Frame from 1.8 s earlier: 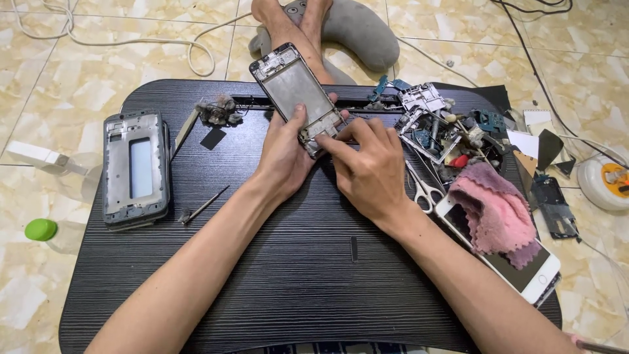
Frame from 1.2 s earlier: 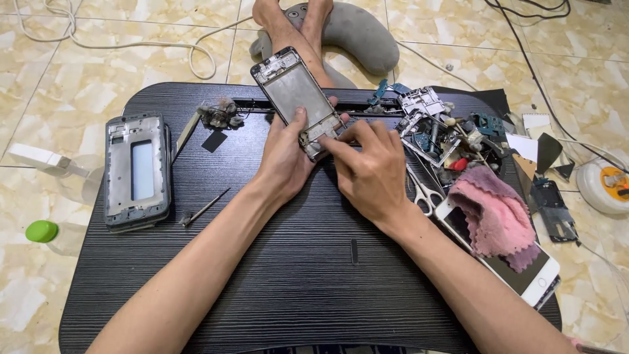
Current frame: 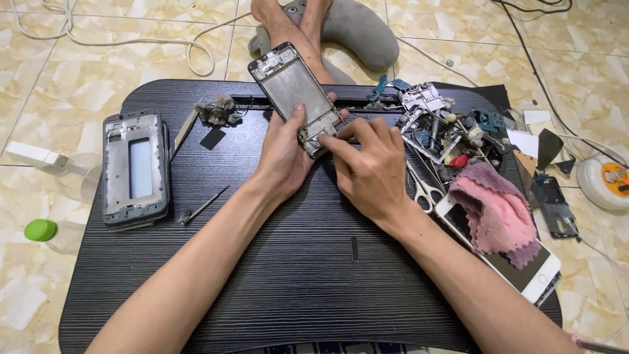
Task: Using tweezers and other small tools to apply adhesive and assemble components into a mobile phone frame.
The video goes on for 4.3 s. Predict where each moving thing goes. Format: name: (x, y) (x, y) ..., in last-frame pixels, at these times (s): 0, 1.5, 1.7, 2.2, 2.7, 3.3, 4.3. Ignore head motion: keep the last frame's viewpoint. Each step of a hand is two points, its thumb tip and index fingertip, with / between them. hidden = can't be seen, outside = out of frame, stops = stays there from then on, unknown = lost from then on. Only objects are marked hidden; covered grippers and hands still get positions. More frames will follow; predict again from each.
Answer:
phone frame with silver metal plate and black rim: (296, 98) (311, 127) (308, 124) (309, 125) (311, 125) (314, 129) (315, 129)
metal tweezers: hidden (378, 148) (375, 147) (375, 142) (371, 155) (375, 159) (375, 162)
left hand: (297, 103)/(296, 87) (323, 138)/(310, 115) (319, 137)/(291, 102) (313, 135)/(286, 106) (322, 135)/(323, 129) (329, 135)/(320, 131) (329, 139)/(318, 132)
right hand: (335, 139)/(319, 140) (346, 148)/(351, 132) (340, 149)/(345, 137) (337, 152)/(342, 147) (333, 159)/(342, 153) (340, 161)/(345, 155) (338, 162)/(342, 161)

